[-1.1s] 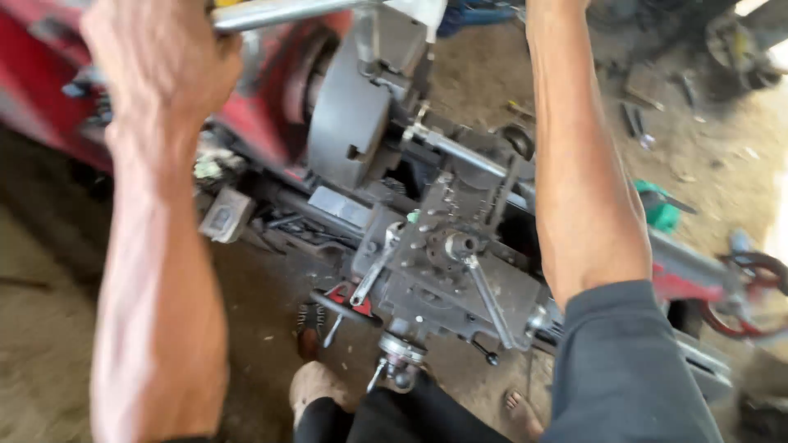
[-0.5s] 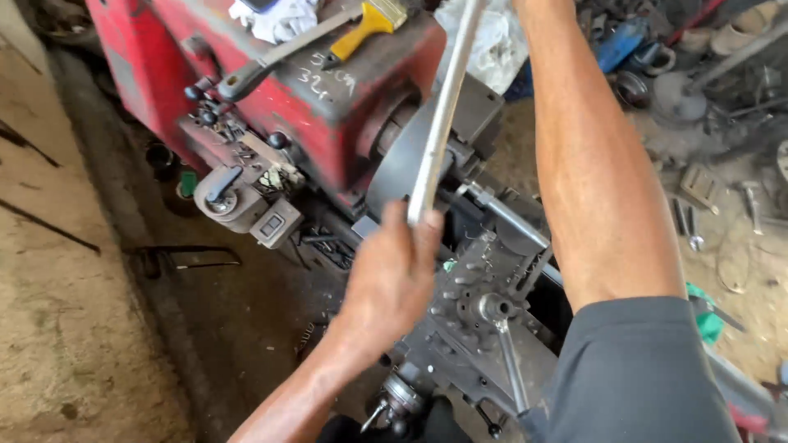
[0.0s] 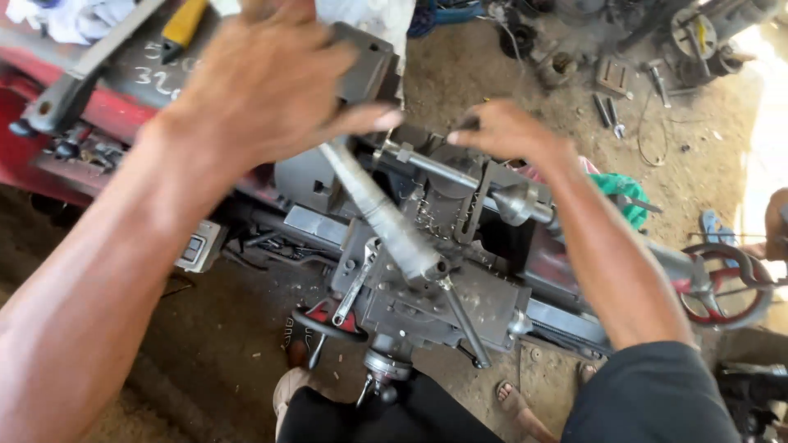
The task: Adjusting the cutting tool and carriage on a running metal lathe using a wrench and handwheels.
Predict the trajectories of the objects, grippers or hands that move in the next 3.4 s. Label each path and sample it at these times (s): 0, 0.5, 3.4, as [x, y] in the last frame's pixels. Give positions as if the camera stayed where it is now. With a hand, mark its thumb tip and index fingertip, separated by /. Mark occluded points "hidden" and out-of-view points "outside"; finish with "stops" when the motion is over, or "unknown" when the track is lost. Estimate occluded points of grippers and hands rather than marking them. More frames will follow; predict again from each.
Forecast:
steel T-handle chuck key: [351, 178] [314, 206] [348, 14]
flanged steel shaft workpiece: [433, 167] [426, 145] [414, 155]
left hand: [385, 104]/[322, 71] [296, 227]/[282, 214] outside
right hand: [449, 140]/[461, 134] [399, 160]/[412, 152] [384, 173]/[412, 168]

